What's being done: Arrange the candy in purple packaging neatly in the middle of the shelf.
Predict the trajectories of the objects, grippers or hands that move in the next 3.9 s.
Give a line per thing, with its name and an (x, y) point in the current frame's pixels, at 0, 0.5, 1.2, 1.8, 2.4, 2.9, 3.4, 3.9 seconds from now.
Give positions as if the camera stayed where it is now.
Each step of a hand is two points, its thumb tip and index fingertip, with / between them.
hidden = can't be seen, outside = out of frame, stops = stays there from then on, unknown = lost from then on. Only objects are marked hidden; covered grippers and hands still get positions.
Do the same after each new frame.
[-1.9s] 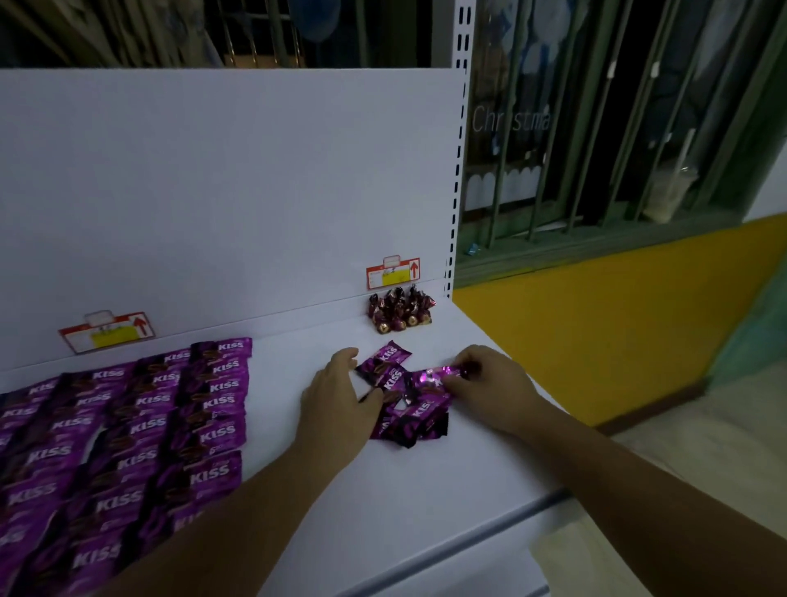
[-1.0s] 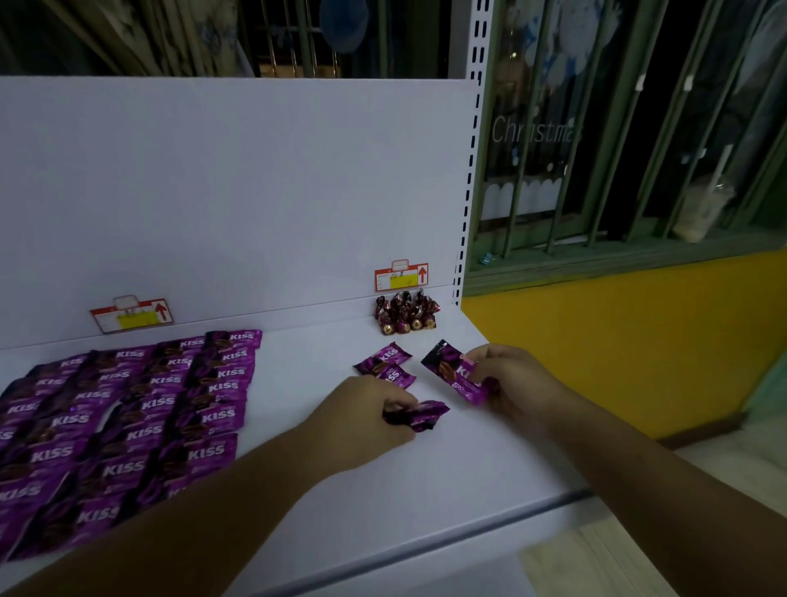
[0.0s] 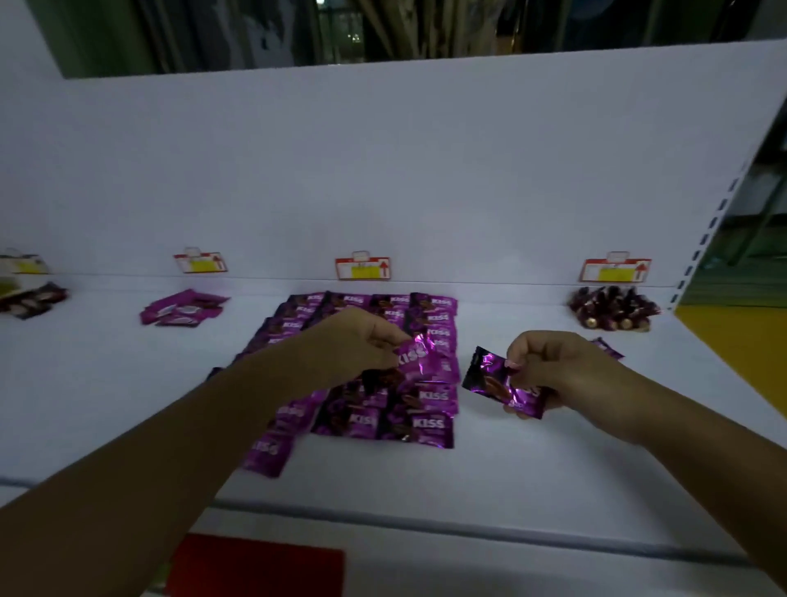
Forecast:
purple KISS candy packet: (505, 383) (444, 414) (417, 473) (414, 467) (403, 449) stops
purple KISS candy packet: (400, 361) (350, 432) (349, 459) (350, 455) (332, 449) stops
purple KISS candy packet: (623, 424) (623, 424) (623, 424) (623, 424) (590, 416) (611, 420) (629, 403) (600, 351)
purple KISS candy packet: (605, 348) (605, 348) (605, 348) (605, 348) (605, 348) (605, 348) (565, 345) (497, 299)
left hand: (397, 356)/(409, 336) (336, 445)/(356, 393) (325, 511)/(350, 465) (323, 509)/(346, 464) (507, 405)/(519, 380) (572, 349)/(560, 331) (553, 344)/(555, 338) (485, 300)/(495, 291)
right hand: (508, 380)/(509, 373) (402, 433)/(406, 400) (372, 492)/(379, 470) (374, 479)/(380, 461) (561, 412)/(566, 397) (608, 431)/(629, 410) (619, 421)/(639, 395) (598, 355)/(617, 347)

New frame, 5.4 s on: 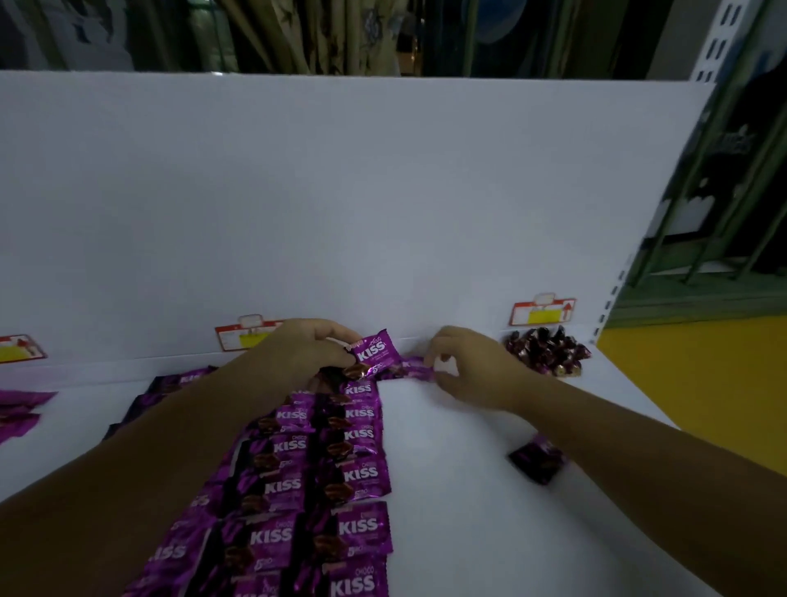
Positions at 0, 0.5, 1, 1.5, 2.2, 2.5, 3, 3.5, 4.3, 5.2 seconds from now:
purple KISS candy packet: (365, 358) (455, 391) (333, 332) (369, 362) (425, 413) (419, 412) (425, 416) (424, 417) (419, 411) (419, 411)
purple KISS candy packet: (539, 459) (550, 455) (435, 395) (417, 387) stops
left hand: (352, 362)/(363, 349) (443, 389)/(456, 379) (323, 329)/(337, 319) (357, 364)/(375, 345) (380, 351)/(392, 353) (375, 382)/(409, 372) (412, 413)/(429, 390) (411, 412)/(427, 400) (414, 404)/(427, 378) (296, 415)/(289, 377)
right hand: (438, 376)/(429, 370) (569, 479)/(550, 444) (442, 411)/(437, 394) (419, 355)/(414, 352) (439, 405)/(444, 399) (428, 403)/(437, 399) (445, 392)/(437, 384) (431, 391)/(423, 365) (433, 385)/(422, 362) (395, 387)/(390, 362)

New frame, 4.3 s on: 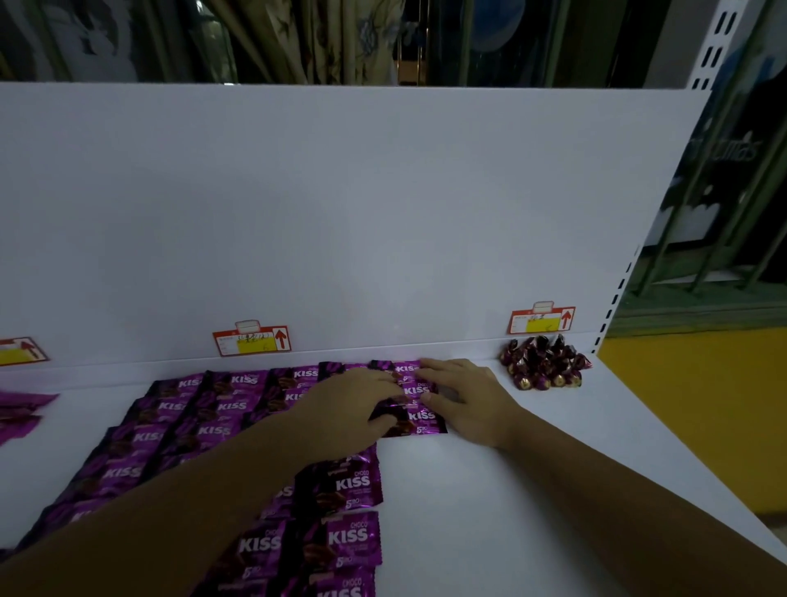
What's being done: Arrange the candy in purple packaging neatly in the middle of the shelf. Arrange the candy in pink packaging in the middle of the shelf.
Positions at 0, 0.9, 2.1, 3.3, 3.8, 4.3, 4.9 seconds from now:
pink Choco candy bar: hidden hidden hidden outside outside outside (14, 423)
left hand: (400, 408)/(415, 382) (279, 420)/(273, 381) outside outside outside outside outside
right hand: (420, 389)/(411, 366) (380, 391)/(377, 366) outside outside outside outside (4, 426)/(22, 424)

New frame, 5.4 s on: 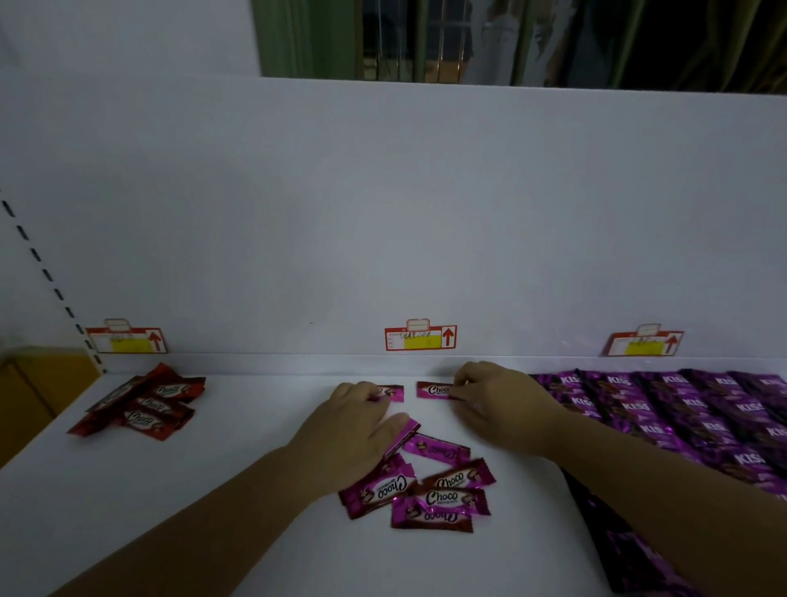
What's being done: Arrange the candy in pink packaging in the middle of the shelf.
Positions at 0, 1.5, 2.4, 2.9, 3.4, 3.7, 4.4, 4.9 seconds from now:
pink Choco candy bar: (379, 393) (388, 378) stops
pink Choco candy bar: (403, 434) (395, 432) (384, 415) (383, 408) (392, 402) (395, 397) (391, 393) (389, 389)
pink Choco candy bar: (437, 449) (431, 440) (452, 416) (465, 397) (455, 409) (452, 411) (439, 397) (435, 392)
left hand: (403, 407)/(396, 400) (413, 444)/(392, 419) (381, 396)/(392, 393) (381, 387)/(387, 367) (417, 417)/(422, 389) (423, 419)/(426, 382) (421, 422)/(419, 383) (419, 413)/(423, 385)
right hand: (451, 399)/(442, 389) (423, 441)/(424, 428) (459, 412)/(444, 402) (470, 400)/(467, 394) (446, 399)/(464, 385) (448, 400)/(439, 398) (442, 392)/(433, 391) (443, 393)/(433, 389)

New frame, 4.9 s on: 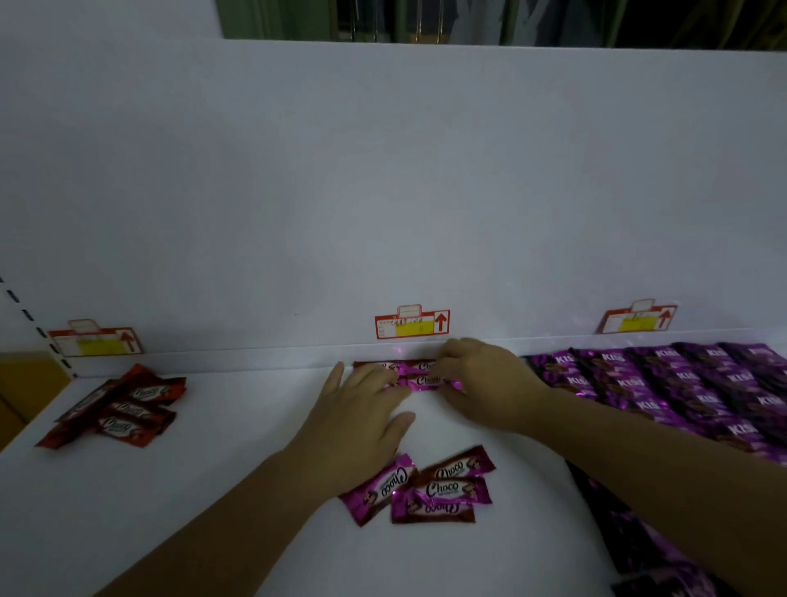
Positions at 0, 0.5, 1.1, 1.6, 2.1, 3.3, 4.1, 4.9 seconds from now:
pink Choco candy bar: (450, 490) (452, 492) (456, 478) (386, 413) (389, 407) (383, 403) stops
pink Choco candy bar: (457, 466) (455, 470) (474, 441) (461, 422) (451, 416) (433, 401) stops
pink Choco candy bar: (433, 510) (433, 510) (433, 510) (433, 510) (433, 510) (433, 510) (454, 482) (461, 446)
pink Choco candy bar: (381, 489) (381, 489) (381, 489) (381, 489) (381, 489) (381, 489) (385, 507) (377, 552)
left hand: (417, 408)/(418, 377) (441, 473)/(432, 438) (464, 469)/(464, 460) (378, 398)/(386, 389) (417, 427)/(415, 401) (404, 417)/(407, 388) (403, 473)/(405, 441) (413, 526)/(406, 513)
right hand: (439, 384)/(428, 380) (467, 468)/(456, 454) (477, 444)/(469, 437) (471, 417)/(459, 414) (447, 416)/(440, 408) (440, 414)/(427, 407) (457, 490)/(466, 474) (475, 456)/(440, 441)

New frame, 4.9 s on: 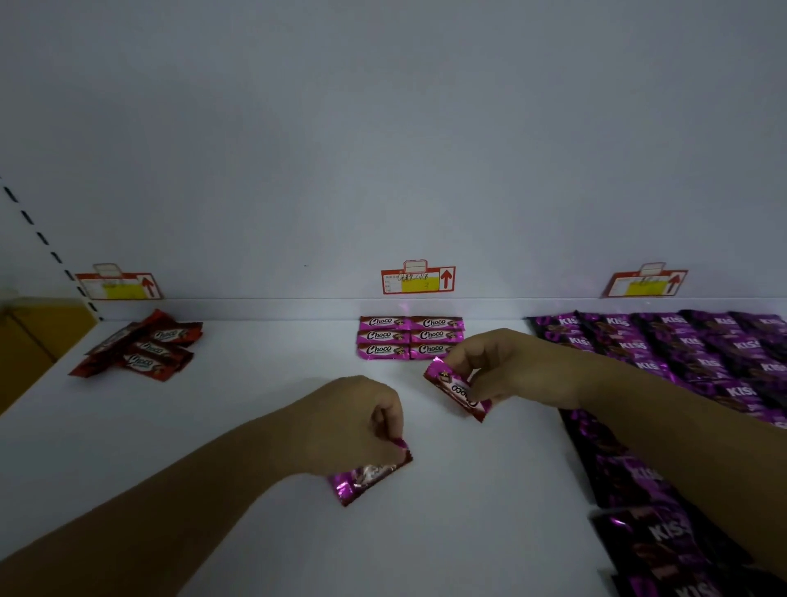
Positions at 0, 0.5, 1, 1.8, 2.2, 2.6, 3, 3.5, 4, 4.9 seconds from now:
pink Choco candy bar: (457, 389) (472, 357) (458, 385) (439, 366) (437, 364) (436, 363) stops
pink Choco candy bar: (374, 471) (389, 374) (394, 387) (385, 366) (383, 365) (384, 365) (393, 366) (395, 365) (383, 366) (383, 366)
pink Choco candy bar: (329, 422) (329, 422) (329, 422) (329, 422) (329, 422) (329, 422) (329, 422) (329, 422) (316, 423) (387, 402)
left hand: (408, 453)/(401, 439) (370, 363)/(373, 349) (398, 393)/(408, 368) (404, 395)/(413, 361) (403, 386)/(409, 357) (398, 389)/(409, 357) (407, 365)/(416, 334) (406, 357)/(415, 332) (317, 451)/(330, 415) (363, 388)/(369, 377)
right hand: (470, 397)/(437, 383) (468, 368)/(456, 352) (454, 393)/(451, 373) (442, 377)/(429, 368) (440, 374)/(424, 365) (444, 373)/(428, 365) (440, 372)/(423, 360) (437, 370)/(420, 367) (346, 444)/(340, 419) (422, 397)/(422, 393)

